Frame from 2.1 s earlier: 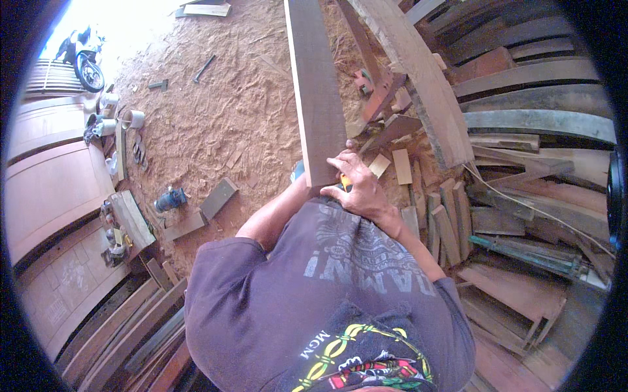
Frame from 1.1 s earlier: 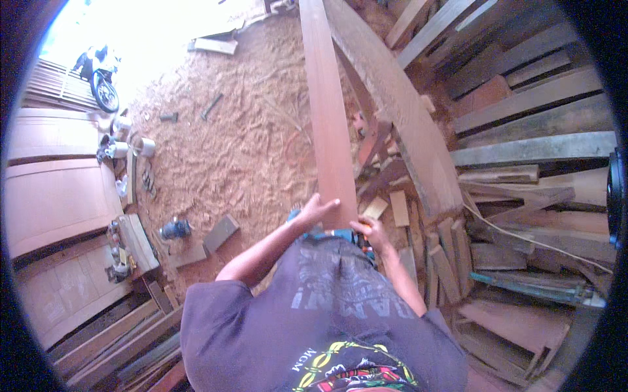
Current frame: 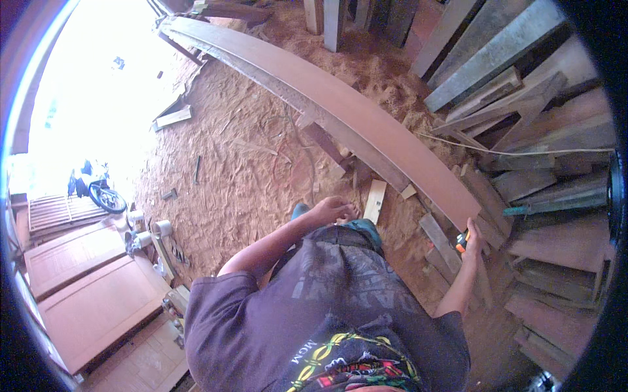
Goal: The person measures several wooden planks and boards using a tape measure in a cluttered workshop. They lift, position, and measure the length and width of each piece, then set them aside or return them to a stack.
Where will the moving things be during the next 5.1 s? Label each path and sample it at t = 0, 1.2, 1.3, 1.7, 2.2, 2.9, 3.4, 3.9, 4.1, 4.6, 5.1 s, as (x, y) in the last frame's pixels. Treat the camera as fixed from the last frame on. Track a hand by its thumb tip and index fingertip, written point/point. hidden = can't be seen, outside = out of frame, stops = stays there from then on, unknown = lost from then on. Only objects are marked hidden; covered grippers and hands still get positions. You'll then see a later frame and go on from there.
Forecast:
long reddish wooden plank: (348, 106) (340, 95) (340, 95) (338, 95) (344, 121) (341, 107) stops
orange and black tape measure: (462, 241) (307, 172) (306, 167) (274, 154) (306, 171) (353, 179) (317, 180) (303, 176) (299, 169) (308, 160) (324, 167)
left hand: (352, 208)/(351, 211) (308, 182)/(326, 169) (308, 175)/(319, 167) (286, 152)/(281, 157) (315, 171)/(306, 178) (359, 180)/(357, 182) (315, 171)/(316, 174) (293, 137)/(298, 138) (293, 118)/(296, 116) (318, 146)/(323, 151) (316, 174)/(336, 165)
right hand: (472, 218)/(466, 218) (311, 166)/(313, 168) (317, 167)/(329, 169) (350, 137)/(371, 98) (390, 187)/(409, 148) (359, 184)/(364, 175) (304, 176)/(335, 170) (287, 173)/(314, 157) (286, 167)/(312, 156) (302, 155)/(319, 153) (324, 165)/(331, 166)

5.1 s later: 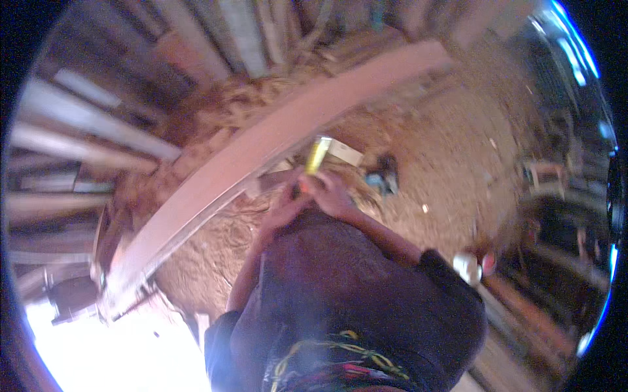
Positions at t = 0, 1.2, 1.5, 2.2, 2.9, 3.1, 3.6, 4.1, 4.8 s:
orange and black tape measure: (306, 184) (280, 242) (247, 261) (184, 309) (137, 274) (139, 272) (137, 286) (148, 283) (148, 288)
wide short brown board: hidden (100, 244) (100, 244) (100, 244) (100, 244) (100, 244) (99, 247) (102, 243) (76, 231)
left hand: (312, 193)/(306, 172) (283, 231)/(285, 231) (238, 255)/(244, 251) (176, 328)/(176, 324) (129, 304)/(132, 301) (114, 301)/(115, 299) (103, 274)/(96, 269) (107, 263)/(103, 254) (67, 232)/(59, 232)
right hand: (306, 183)/(307, 177) (282, 101)/(281, 102) (228, 235)/(224, 225) (185, 318)/(180, 314) (131, 272)/(136, 273) (134, 268)/(140, 270) (131, 272)/(136, 275) (144, 273)/(148, 276) (145, 276)/(151, 281)

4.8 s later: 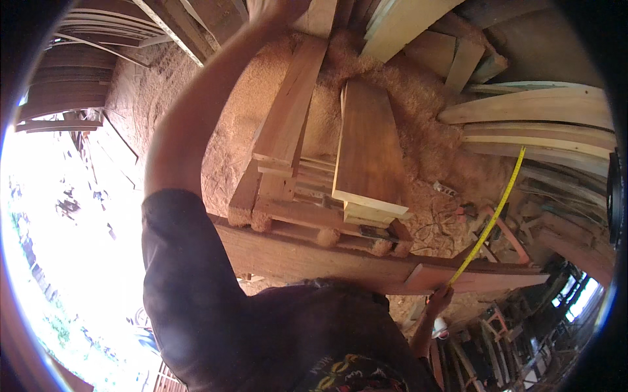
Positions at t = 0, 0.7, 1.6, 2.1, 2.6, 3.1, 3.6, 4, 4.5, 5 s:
orange and black tape measure: (441, 296) (440, 287) (461, 262) (409, 289) (380, 287) (369, 288) (277, 305) (288, 330) (274, 337) (269, 336)
wide short brown board: (309, 15) outside stops
short narrow wooden plank: (289, 106) (295, 97) (277, 254) (274, 240) (244, 242) (249, 224) (260, 231) (260, 231) (267, 232) (276, 234)
left hand: outside (290, 135)/(284, 105) (299, 322)/(270, 308) (294, 304)/(265, 299) (260, 309)/(246, 290) (258, 287)/(255, 280) (283, 311)/(260, 286) (295, 319)/(287, 308) (280, 324)/(282, 323) (278, 325)/(281, 325)
right hand: (446, 284)/(442, 288) (441, 281)/(444, 281) (473, 250)/(467, 244) (417, 278)/(409, 275) (381, 277)/(375, 273) (369, 277)/(365, 274) (272, 301)/(268, 300) (259, 214)/(257, 204) (236, 120)/(234, 100) (234, 109)/(238, 105)

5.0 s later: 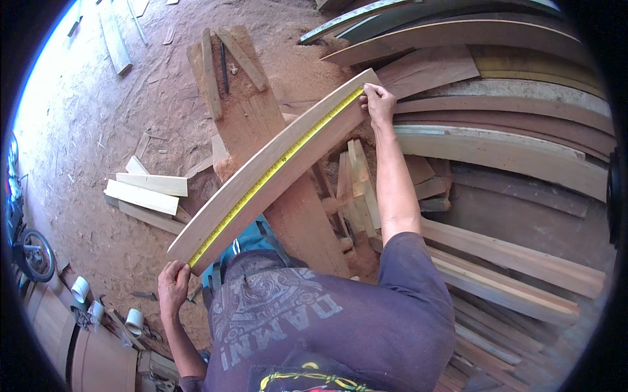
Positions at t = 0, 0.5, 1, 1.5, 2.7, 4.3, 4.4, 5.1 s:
orange and black tape measure: (182, 271) (183, 270) (178, 259) (173, 266) (171, 267) (185, 260) (186, 259) (186, 250)
left hand: (185, 268)/(184, 270) (184, 267)/(184, 269) (178, 259)/(176, 261) (179, 256)/(176, 263) (175, 264)/(173, 271) (186, 259)/(184, 260) (186, 259)/(184, 260) (184, 255)/(183, 254)
right hand: (366, 85)/(364, 86) (369, 81)/(368, 81) (374, 78)/(372, 78) (371, 84)/(369, 82) (367, 86)/(367, 87) (376, 77)/(375, 77) (376, 77)/(375, 77) (376, 72)/(375, 73)

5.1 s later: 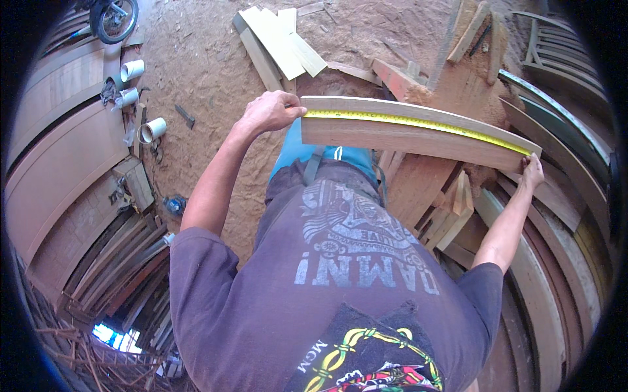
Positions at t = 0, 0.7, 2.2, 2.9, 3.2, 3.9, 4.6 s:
orange and black tape measure: (292, 111) (290, 109) (289, 108) (384, 151) (418, 163) (387, 210) (330, 232)
short narrow wooden plank: (422, 128) (423, 129) (423, 130) (472, 151) (472, 151) (443, 108) (491, 170)
left hand: (303, 112)/(296, 110) (302, 112)/(295, 110) (299, 110)/(292, 108) (390, 155)/(387, 142) (421, 178)/(430, 154) (381, 54)/(370, 51) (472, 185)/(474, 180)
right hand: (533, 153)/(531, 152) (532, 151)/(530, 150) (530, 150)/(528, 149) (429, 158)/(428, 148) (424, 174)/(422, 153) (397, 205)/(398, 200) (340, 232)/(337, 221)

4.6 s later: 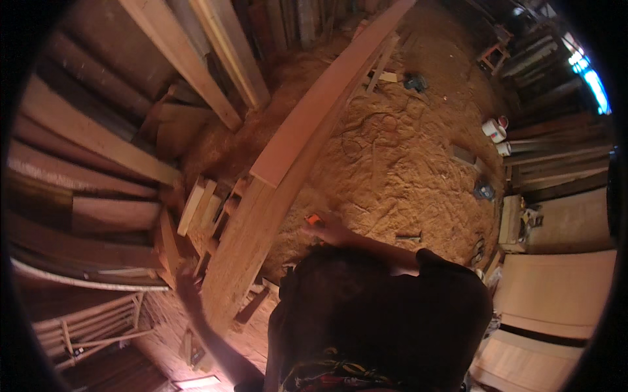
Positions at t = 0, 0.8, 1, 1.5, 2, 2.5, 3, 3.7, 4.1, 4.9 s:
orange and black tape measure: (314, 220) (399, 150) (412, 134) (406, 84) (380, 68) (386, 35) (387, 23) (367, 50) (372, 43) (369, 56)
short narrow wooden plank: (170, 245) (203, 187) (203, 187) (203, 187) (203, 187) hidden hidden hidden hidden hidden
left hand: (188, 272)/(186, 265) (410, 148)/(405, 152) (418, 137)/(413, 141) (412, 89)/(402, 99) (377, 82)/(374, 87) (389, 31)/(390, 35) (390, 19)/(391, 22) (368, 44)/(366, 50) (367, 45)/(364, 52) (377, 45)/(374, 48)
right hand: (302, 231)/(307, 223) (408, 159)/(399, 146) (420, 137)/(414, 131) (453, 74)/(452, 75) (452, 43)/(450, 45) (417, 52)/(415, 55) (430, 61)/(429, 64) (410, 30)/(409, 32) (388, 17)/(387, 17) (382, 22)/(382, 21)

